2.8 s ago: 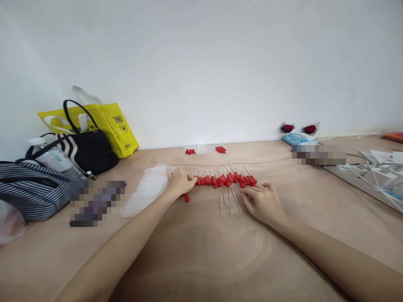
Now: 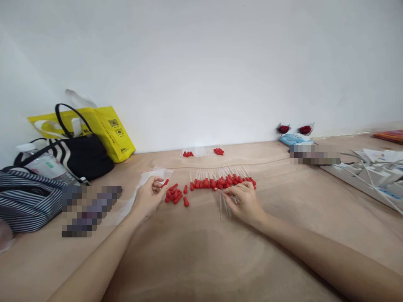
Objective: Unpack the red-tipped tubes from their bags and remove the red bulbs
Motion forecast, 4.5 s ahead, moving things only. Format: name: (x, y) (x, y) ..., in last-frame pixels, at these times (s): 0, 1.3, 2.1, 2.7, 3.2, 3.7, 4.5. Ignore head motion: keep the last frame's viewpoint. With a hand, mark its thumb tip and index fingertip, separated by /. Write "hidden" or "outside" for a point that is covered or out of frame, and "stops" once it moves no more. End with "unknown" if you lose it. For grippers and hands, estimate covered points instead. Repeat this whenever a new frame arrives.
red rubber bulb: (192, 187) (191, 187) (206, 210) (210, 212) (209, 215) (194, 211) (153, 191)
clear glass tube: (191, 176) hidden (214, 207) (219, 212) (219, 214) (229, 198) (208, 200)
left hand: (168, 186)/(164, 181) (192, 181)/(190, 187) (207, 210)/(206, 209) (212, 212)/(214, 208) (210, 216)/(210, 218) (197, 209)/(199, 210) (161, 187)/(161, 192)
right hand: (227, 194)/(224, 196) (242, 197)/(241, 200) (219, 215)/(215, 203) (221, 211)/(215, 205) (223, 215)/(218, 212) (233, 201)/(227, 199) (212, 204)/(211, 209)

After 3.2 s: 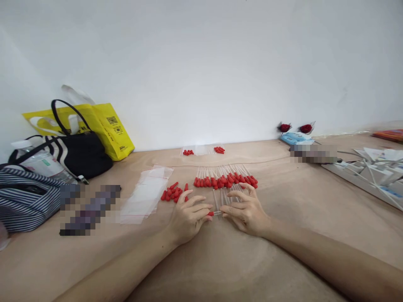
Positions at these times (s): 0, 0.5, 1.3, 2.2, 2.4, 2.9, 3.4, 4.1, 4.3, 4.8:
red rubber bulb: (210, 214) (195, 210) (153, 190) hidden hidden hidden hidden hidden hidden hidden
clear glass tube: (221, 213) (231, 196) (209, 199) hidden hidden hidden hidden hidden hidden hidden
red rubber bulb: hidden (195, 183) (195, 183) (195, 183) (195, 182) (191, 173) (209, 206) (213, 210) (209, 207) (178, 181)
clear glass tube: hidden hidden hidden hidden hidden hidden (221, 205) (223, 210) (221, 208) (228, 192)
left hand: (211, 215)/(212, 217) (198, 208)/(200, 209) (161, 186)/(161, 190) (191, 180)/(188, 184) (195, 179)/(190, 186) (189, 176)/(188, 179) (210, 209)/(208, 207) (210, 210)/(216, 211) (207, 209)/(212, 210) (177, 187)/(181, 178)
right hand: (225, 214)/(219, 211) (234, 200)/(229, 197) (213, 203)/(212, 208) (230, 203)/(230, 204) (243, 197)/(241, 199) (242, 197)/(237, 191) (219, 206)/(215, 205) (223, 211)/(220, 211) (226, 209)/(223, 209) (235, 198)/(225, 192)

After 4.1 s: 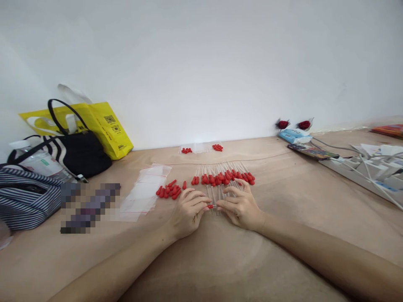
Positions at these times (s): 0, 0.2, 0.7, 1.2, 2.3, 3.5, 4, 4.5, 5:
red rubber bulb: (209, 206) (205, 204) (175, 179) (172, 184) hidden hidden hidden hidden hidden
clear glass tube: (219, 206) (218, 205) (225, 189) (208, 197) hidden hidden hidden hidden hidden
red rubber bulb: (197, 180) (197, 180) (197, 180) (197, 180) hidden (207, 199) (208, 206) (190, 193) (164, 183)
clear glass tube: (198, 170) (198, 170) (198, 170) (198, 170) hidden (218, 197) (218, 206) (220, 196) (208, 197)
left hand: (207, 206)/(213, 207) (203, 205)/(209, 206) (174, 184)/(178, 176) (166, 183)/(164, 180) unknown
right hand: (219, 207)/(216, 207) (222, 205)/(219, 205) (231, 194)/(222, 189) (212, 198)/(212, 201) (219, 202)/(217, 200) (222, 197)/(217, 189) (221, 205)/(217, 205) (226, 198)/(220, 194) (211, 201)/(211, 205)

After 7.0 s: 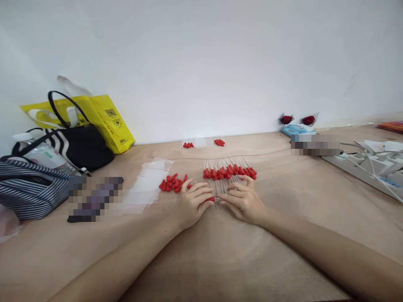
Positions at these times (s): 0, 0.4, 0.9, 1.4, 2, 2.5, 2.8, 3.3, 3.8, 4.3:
red rubber bulb: (211, 199) (213, 205) (201, 193) (173, 171) hidden hidden hidden hidden hidden hidden
clear glass tube: (221, 200) (223, 205) (228, 198) (205, 192) hidden hidden hidden hidden hidden hidden
red rubber bulb: hidden (205, 175) (205, 175) (205, 175) (205, 175) (201, 166) (201, 194) (207, 202) stops
clear glass tube: hidden hidden hidden hidden hidden (203, 159) (214, 187) (219, 200) stops
left hand: (213, 202)/(215, 198) (212, 205)/(214, 208) (201, 194)/(205, 194) (178, 172)/(176, 170) (202, 169)/(194, 174) (201, 169)/(196, 176) (198, 197)/(197, 199) (209, 204)/(212, 197) (209, 203)/(213, 204) (206, 206)/(212, 207)
right hand: (224, 201)/(220, 199) (227, 207)/(222, 206) (231, 201)/(226, 200) (211, 192)/(210, 195) (199, 199)/(201, 194) (240, 187)/(237, 185) (227, 200)/(223, 183) (218, 200)/(214, 198) (224, 202)/(216, 203) (225, 203)/(217, 205)

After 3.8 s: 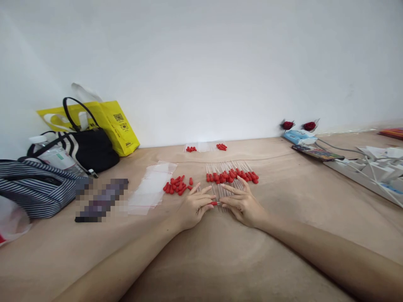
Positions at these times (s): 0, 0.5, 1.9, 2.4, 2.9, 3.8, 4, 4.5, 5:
red rubber bulb: (213, 203) (213, 205) (184, 172) hidden hidden hidden hidden hidden hidden
clear glass tube: (223, 204) (222, 204) (205, 194) hidden hidden hidden hidden hidden hidden
red rubber bulb: (208, 178) (208, 178) (208, 178) (208, 178) (209, 184) (212, 199) (213, 200) (213, 203) (192, 188)
clear glass tube: hidden (207, 167) (207, 167) (207, 167) (212, 176) (224, 199) (223, 200) (225, 202) (230, 193)
left hand: (212, 205)/(216, 206) (209, 207)/(215, 209) (186, 174)/(187, 170) (205, 173)/(200, 177) unknown
right hand: (227, 204)/(220, 205) (228, 205)/(220, 207) (209, 193)/(209, 194) (198, 201)/(206, 202) (236, 193)/(236, 194) (227, 200)/(222, 198) (227, 202)/(222, 201) (228, 203)/(225, 203) (234, 198)/(231, 197)

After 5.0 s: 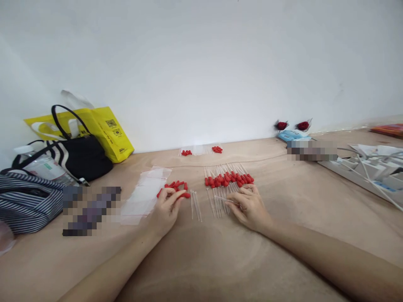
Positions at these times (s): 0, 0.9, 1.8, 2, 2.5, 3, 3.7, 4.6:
clear glass tube: (224, 199) (201, 200) hidden hidden hidden hidden hidden hidden
red rubber bulb: (207, 182) (207, 182) (207, 180) (207, 179) (200, 206) (206, 206) (208, 211) (167, 181)
clear glass tube: (205, 172) (205, 172) (206, 171) (207, 171) (215, 205) (216, 206) (217, 211) (228, 190)
left hand: (181, 199)/(185, 192) (190, 202)/(187, 203) (215, 181)/(207, 185) (208, 178)/(204, 185) (197, 207)/(195, 206) (205, 208)/(211, 204) (204, 212)/(210, 214) (170, 185)/(169, 179)
right hand: (229, 203)/(226, 203) (196, 212)/(200, 204) (238, 194)/(239, 199) (238, 194)/(239, 198) (220, 207)/(215, 194) (217, 207)/(212, 203) (220, 211)/(213, 211) (232, 195)/(223, 188)

